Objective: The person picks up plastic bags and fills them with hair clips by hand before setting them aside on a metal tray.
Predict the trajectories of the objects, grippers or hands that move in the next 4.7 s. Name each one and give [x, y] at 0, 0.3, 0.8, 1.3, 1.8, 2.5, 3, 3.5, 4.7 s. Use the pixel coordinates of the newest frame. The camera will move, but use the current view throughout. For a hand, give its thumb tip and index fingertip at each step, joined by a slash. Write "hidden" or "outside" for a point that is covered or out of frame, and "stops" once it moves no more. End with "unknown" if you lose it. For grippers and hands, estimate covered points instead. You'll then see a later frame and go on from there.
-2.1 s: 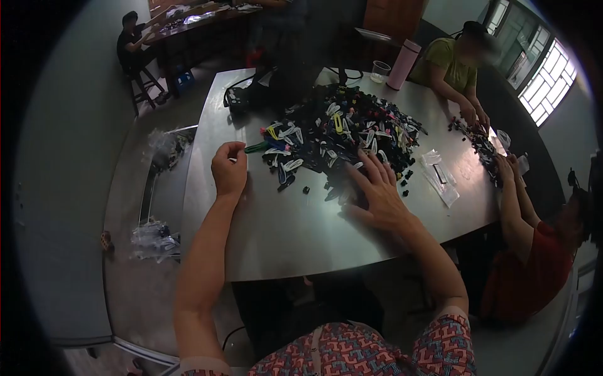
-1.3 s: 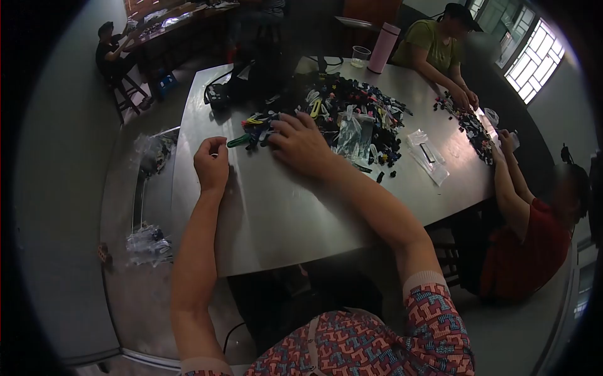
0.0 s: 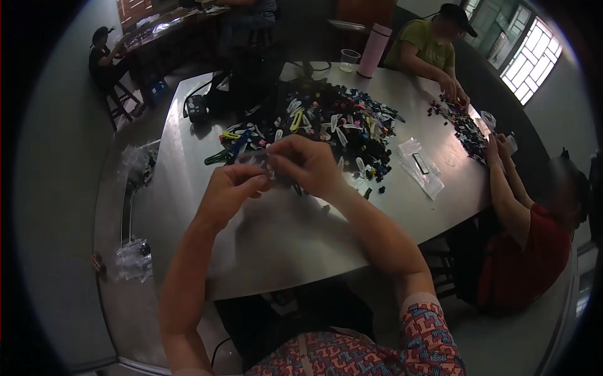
small clear plastic bag: [257, 167] [262, 164] [261, 167] [270, 177] [270, 174] [263, 179] [258, 186] [263, 189] [256, 176]
left hand: [263, 180]/[268, 172] [256, 181]/[259, 180] [257, 182]/[255, 182] [261, 190]/[258, 186] [260, 190]/[259, 184] [261, 198]/[262, 181] [256, 209]/[257, 162] [256, 208]/[260, 161] [250, 197]/[251, 156]
right hand: [276, 160]/[273, 150] [297, 136]/[294, 127] [277, 162]/[275, 139] [280, 174]/[280, 165] [276, 175]/[272, 166] [263, 197]/[262, 191] [266, 212]/[252, 200] [266, 215]/[244, 196] [301, 150]/[296, 142]

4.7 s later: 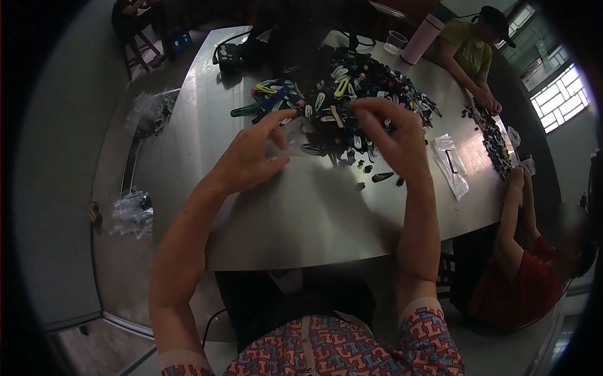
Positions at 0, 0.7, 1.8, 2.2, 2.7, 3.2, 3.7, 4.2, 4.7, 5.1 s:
small clear plastic bag: [294, 137] [285, 134] [287, 132] [281, 134] stops
pale yellow hair clip: hidden hidden hidden hidden hidden hidden [386, 127] [397, 135] [418, 138] [399, 129]
pile of assorted hair clips: [347, 105] [354, 112] [352, 118] stops
right hand: [358, 117]/[352, 108] [338, 126]/[350, 97] [390, 149]/[405, 128] [377, 130]/[390, 105] [390, 122]/[390, 103] [397, 130]/[392, 114] [397, 143]/[397, 125] [408, 140]/[409, 130] [418, 141]/[412, 143] [391, 135]/[399, 130]

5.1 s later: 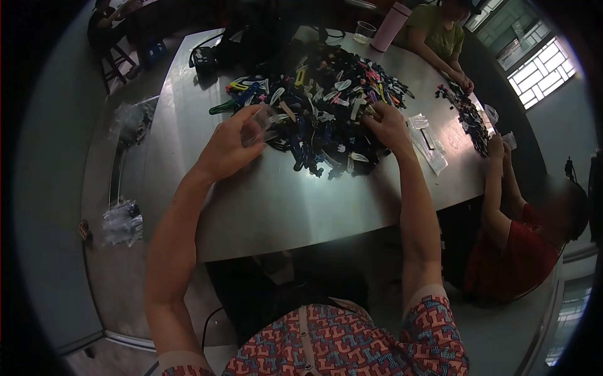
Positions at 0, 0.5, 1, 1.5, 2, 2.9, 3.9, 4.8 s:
small clear plastic bag: [257, 125] [272, 123] [272, 127] [272, 127] [268, 123] [265, 122] [262, 122] [268, 127]
pale yellow hair clip: [370, 111] [366, 110] [301, 109] [273, 123] [266, 136] [262, 135] [259, 132] [265, 138]
dark hair clip: hidden [331, 109] [276, 133] hidden hidden hidden hidden hidden
small black hair clip: hidden hidden hidden hidden hidden hidden [313, 125] [280, 128]
left hand: [260, 145]/[263, 106] [265, 147]/[269, 109] [268, 152]/[272, 112] [273, 152]/[278, 112] [272, 154]/[279, 113] [269, 148]/[276, 108] [265, 143]/[270, 102] [269, 147]/[276, 108]
right hand: [363, 117]/[370, 113] [346, 117]/[348, 109] [290, 129]/[288, 108] [288, 122]/[273, 104] [346, 136]/[342, 113] [328, 121]/[332, 92] [318, 128]/[318, 123] [292, 130]/[287, 118]

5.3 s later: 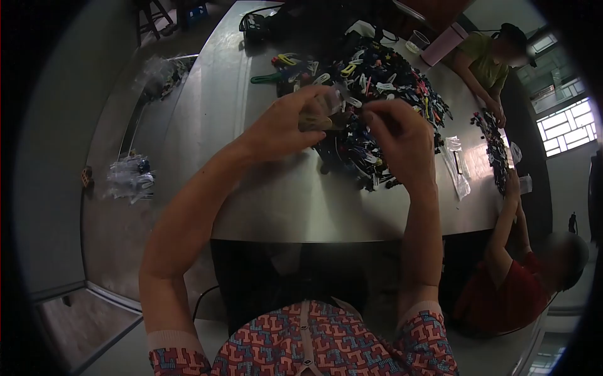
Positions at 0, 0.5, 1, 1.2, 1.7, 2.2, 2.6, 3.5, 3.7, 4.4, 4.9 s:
small clear plastic bag: [320, 110] [317, 107] [321, 107] [318, 107] [319, 108] [320, 108] [320, 109] [322, 105] [315, 99] [337, 117] [340, 104]
pale yellow hair clip: [316, 121] [312, 120] [313, 121] [312, 120] [312, 121] [313, 121] [313, 121] [314, 118] [309, 110] hidden hidden
small black hair clips: hidden hidden hidden hidden hidden [373, 145] [367, 144] [338, 96] hidden hidden hidden
left hand: [318, 133]/[332, 90] [314, 131]/[328, 94] [316, 133]/[333, 93] [316, 132]/[331, 93] [318, 136]/[317, 116] [318, 136]/[330, 98] [317, 133]/[332, 93] [320, 136]/[329, 95] [317, 126]/[322, 90] [326, 112]/[334, 93] [321, 99]/[320, 86]
right hand: [365, 119]/[368, 110] [373, 136]/[372, 127] [357, 137]/[356, 125] [364, 138]/[364, 125] [359, 145]/[357, 135] [361, 144]/[363, 133] [361, 141]/[362, 131] [344, 108]/[344, 94] [362, 101]/[360, 93] [345, 106]/[334, 94] [346, 105]/[339, 96]

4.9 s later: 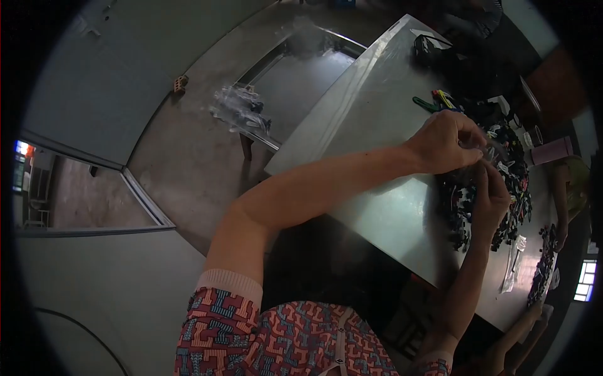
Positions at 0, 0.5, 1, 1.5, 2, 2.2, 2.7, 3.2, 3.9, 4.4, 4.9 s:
small clear plastic bag: [474, 164] [472, 154] [273, 64] [259, 82] [259, 93] stops
left hand: [477, 158]/[479, 146] [473, 134]/[471, 128] [271, 56]/[269, 55] [254, 75]/[249, 76] [246, 76]/[233, 63] [274, 51]/[263, 35] [451, 131]/[454, 110] [438, 120]/[442, 105] [436, 123]/[441, 109] stops
right hand: [481, 170]/[479, 159] [491, 172]/[489, 163] [468, 178]/[464, 170] [459, 180]/[455, 172] [461, 177]/[460, 166] [464, 175]/[467, 165] [523, 213]/[522, 204] [515, 281]/[516, 277] [515, 260]/[517, 263] [515, 259]/[515, 261] [519, 261]/[523, 257]

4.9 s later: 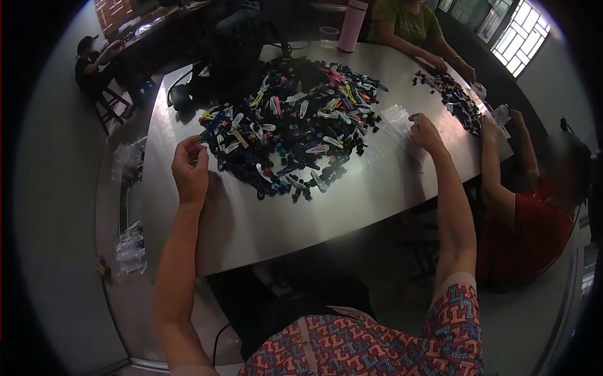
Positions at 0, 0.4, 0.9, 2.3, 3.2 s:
small clear plastic bag: [400, 127] [399, 128] [323, 139] [217, 136] [225, 133]
left hand: [203, 150]/[199, 138] [203, 149]/[199, 137] [306, 139]/[305, 138] [217, 145]/[219, 142] [223, 145]/[223, 142]
right hand: [411, 125]/[412, 118] [406, 125]/[410, 124] [338, 145]/[332, 131] [243, 132]/[242, 130] [250, 133]/[250, 128]

